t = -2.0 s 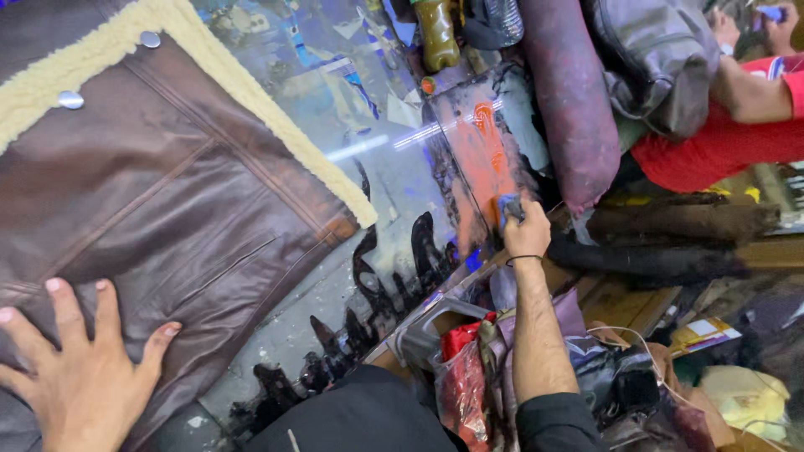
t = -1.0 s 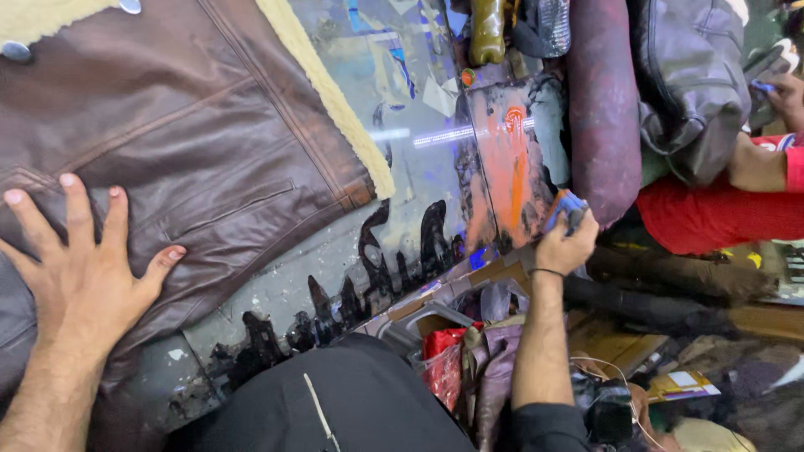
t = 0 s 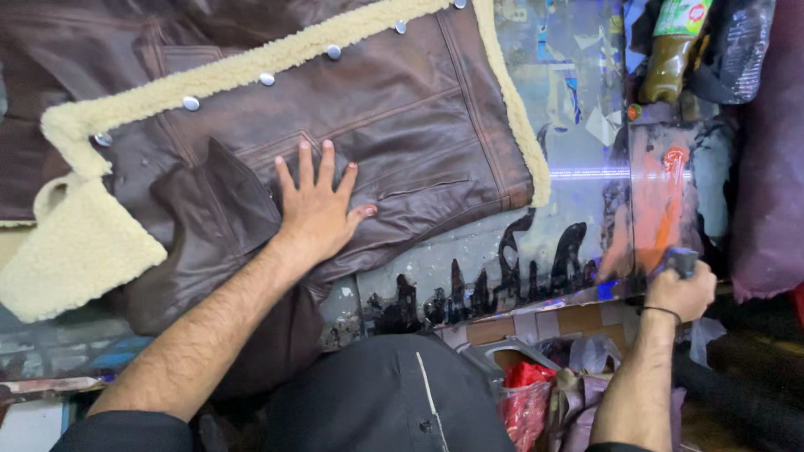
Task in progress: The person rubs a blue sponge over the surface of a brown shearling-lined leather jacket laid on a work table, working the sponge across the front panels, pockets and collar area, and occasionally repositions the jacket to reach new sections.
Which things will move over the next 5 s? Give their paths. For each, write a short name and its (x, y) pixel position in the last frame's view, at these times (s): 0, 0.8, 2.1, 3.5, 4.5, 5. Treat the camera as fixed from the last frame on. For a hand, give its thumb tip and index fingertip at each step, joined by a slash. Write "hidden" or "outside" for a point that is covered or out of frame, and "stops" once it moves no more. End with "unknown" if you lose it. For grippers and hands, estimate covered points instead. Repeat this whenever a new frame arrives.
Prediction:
blue sponge: (677, 261) (453, 161) (421, 154) (308, 215) (316, 190) (312, 203)
dark brown shearling-lined leather jacket: (264, 157) (280, 169) (308, 186) (325, 178) (322, 166) (321, 159)
left hand: (372, 209)/(353, 164) (381, 217)/(374, 113) (297, 94)/(294, 75) (194, 245)/(189, 197) (199, 240)/(193, 196) (233, 260)/(185, 217)
right hand: (688, 249)/(694, 254) (455, 189)/(451, 165) (395, 188)/(388, 157) (360, 200)/(329, 177) (338, 204)/(310, 192) (339, 189)/(313, 180)

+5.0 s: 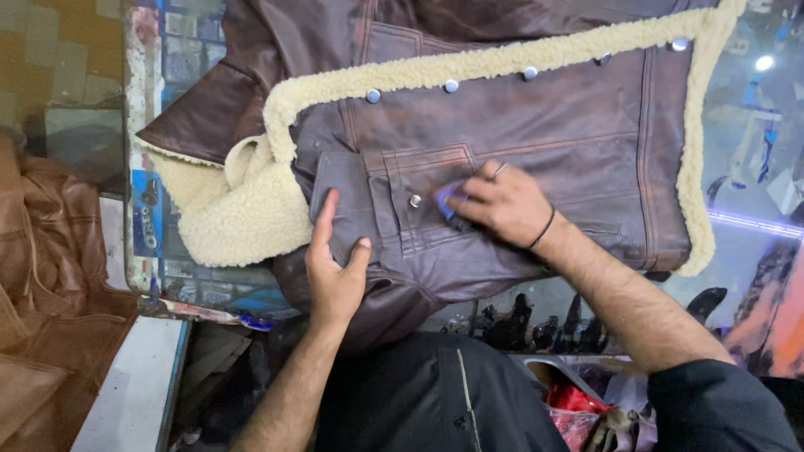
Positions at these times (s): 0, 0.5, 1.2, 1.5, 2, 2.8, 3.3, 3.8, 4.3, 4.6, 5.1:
blue sponge: (450, 202) (386, 219) (402, 144) (409, 167) (394, 221) (339, 139) (353, 213) (343, 212) (390, 251) (374, 284) (376, 231)
dark brown shearling-lined leather jacket: (440, 144) (449, 140) (449, 144) (452, 143) (458, 135) (465, 144) (463, 155) (459, 156) (459, 158) (451, 161) (457, 157)
left hand: (364, 242)/(333, 191) (358, 250)/(317, 195) (358, 249)/(318, 195) (364, 243)/(348, 214) (353, 240)/(327, 207) (328, 251)/(320, 178) (340, 265)/(331, 184) (259, 234)/(328, 189) (330, 224)/(340, 202) (307, 220)/(316, 195) (302, 215)/(312, 186)
right hand: (481, 194)/(458, 180) (420, 199)/(391, 197) (418, 183)/(389, 174) (425, 192)/(400, 180) (427, 211)/(396, 200) (346, 182)/(313, 156) (385, 201)/(361, 177) (373, 236)/(335, 231) (429, 258)/(387, 240) (416, 272)/(379, 260) (410, 239)/(374, 227)

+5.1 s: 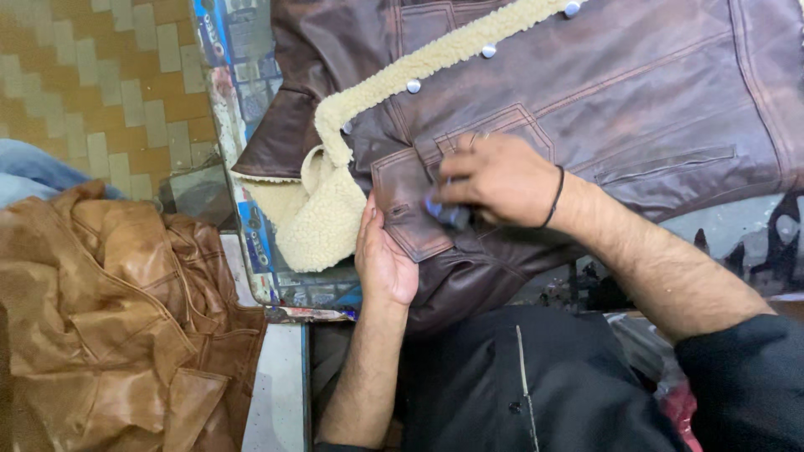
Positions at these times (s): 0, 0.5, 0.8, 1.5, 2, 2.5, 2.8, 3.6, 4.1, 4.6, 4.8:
blue sponge: (446, 210) (520, 188) outside (756, 191) (646, 201) (784, 136) (693, 133) (732, 113) outside (633, 172) (691, 160)
dark brown shearling-lined leather jacket: (515, 119) (518, 121) (476, 127) stops
left hand: (376, 211)/(379, 183) (430, 227)/(394, 195) (499, 263)/(505, 247) (632, 218)/(635, 150) (628, 234)/(631, 131) (636, 234)/(637, 131) (640, 233)/(639, 129) (590, 235)/(569, 139) (634, 192)/(632, 145) (644, 138)/(642, 77) (643, 139)/(641, 86)
right hand: (482, 211)/(443, 206) (561, 199)/(528, 174) outside (774, 196)/(790, 178) (693, 208)/(678, 186) (793, 157)/(778, 125) (767, 127)/(735, 103) (734, 128)/(704, 105) outside (654, 179)/(636, 162) (698, 162)/(684, 142)

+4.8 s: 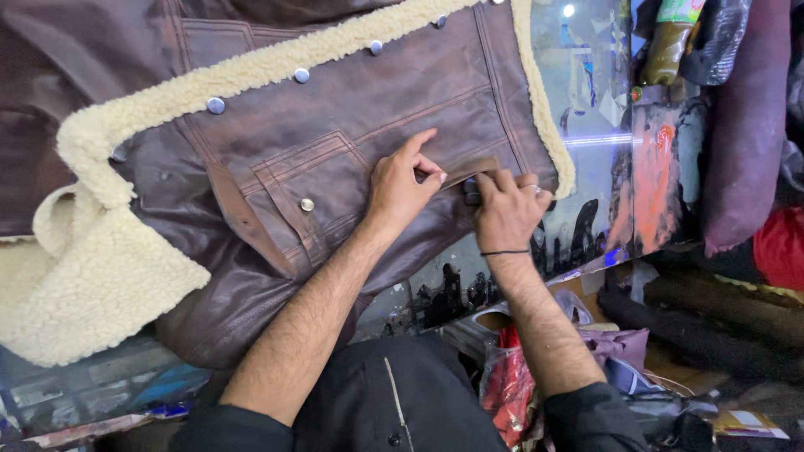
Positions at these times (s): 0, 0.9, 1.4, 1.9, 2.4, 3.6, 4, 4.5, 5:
blue sponge: (474, 191) (513, 179) (529, 179) (500, 179) (502, 220) (489, 217) (442, 215) (361, 295) (401, 227)
dark brown shearling-lined leather jacket: (295, 157) (291, 156) (291, 156) (295, 163) (298, 183) (296, 181) (299, 179) (297, 183) (300, 192)
left hand: (440, 175)/(433, 131) (436, 175)/(431, 111) (427, 176)/(424, 121) (392, 289)/(382, 230) (349, 312)/(374, 243) (328, 318)/(356, 235) (347, 317)/(330, 258) (349, 321)/(320, 255) (349, 324)/(316, 261)
right hand: (478, 192)/(468, 177) (498, 188)/(488, 174) (531, 193)/(523, 169) (514, 195)/(510, 167) (496, 224)/(504, 204) (485, 233)/(468, 216) (439, 237)/(420, 220) (400, 262)/(372, 260) (401, 253)/(377, 240)

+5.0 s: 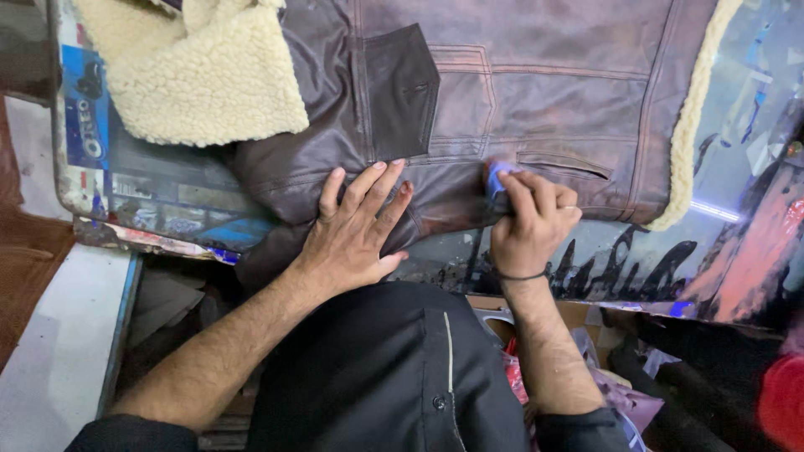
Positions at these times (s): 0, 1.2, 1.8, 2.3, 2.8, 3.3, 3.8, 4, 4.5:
blue sponge: (499, 186) (386, 192) (472, 227) (449, 174) (473, 166) (458, 127) (484, 97) (388, 98) (385, 155)
dark brown shearling-lined leather jacket: (421, 107) (431, 86) (437, 83) (441, 85) (436, 82) (445, 58) (456, 47) (460, 37) (443, 39)
left hand: (406, 259)/(410, 180) (356, 212)/(356, 200) (374, 221)/(374, 201) (370, 217)/(369, 200) (375, 220)/(372, 201) (355, 163)/(307, 120) (393, 165)/(391, 120) (352, 147)/(339, 108) (340, 164)/(331, 139)
right hand: (485, 212)/(470, 189) (423, 199)/(389, 179) (492, 241)/(469, 210) (491, 190)/(475, 163) (497, 175)/(476, 154) (475, 148)/(458, 120) (496, 108)/(495, 72) (432, 100)/(393, 69) (420, 134)/(384, 137)

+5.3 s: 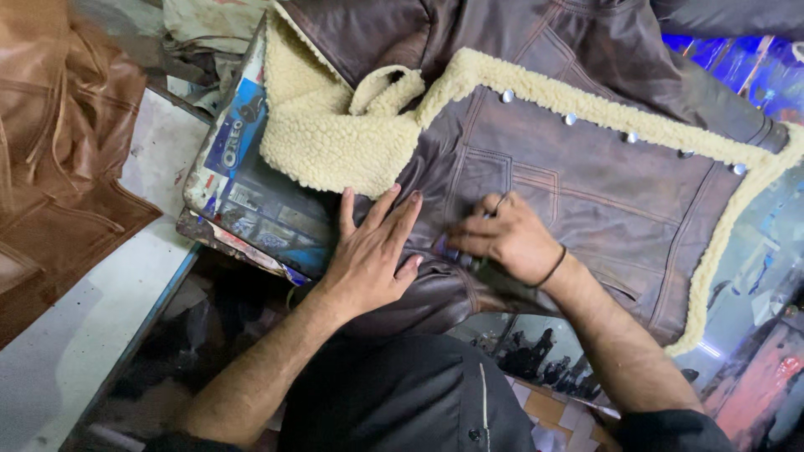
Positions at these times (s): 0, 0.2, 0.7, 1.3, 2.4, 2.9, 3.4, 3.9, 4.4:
blue sponge: (450, 247) (450, 241) (465, 166) (477, 186) (459, 260) (470, 261) (617, 239) (524, 162) (538, 234)
left hand: (418, 261)/(417, 195) (418, 264)/(415, 195) (420, 265)/(416, 193) (448, 280)/(450, 241) (440, 294)/(444, 269) (433, 282)/(441, 268) (361, 234)/(355, 220) (429, 258)/(431, 244) (444, 289)/(444, 256)
right hand: (480, 246)/(453, 234) (479, 229)/(452, 216) (495, 164)/(472, 150) (519, 182)/(497, 160) (501, 259)/(470, 241) (511, 267)/(488, 240) (599, 231)/(618, 225) (517, 174)/(535, 157) (528, 245)/(541, 227)

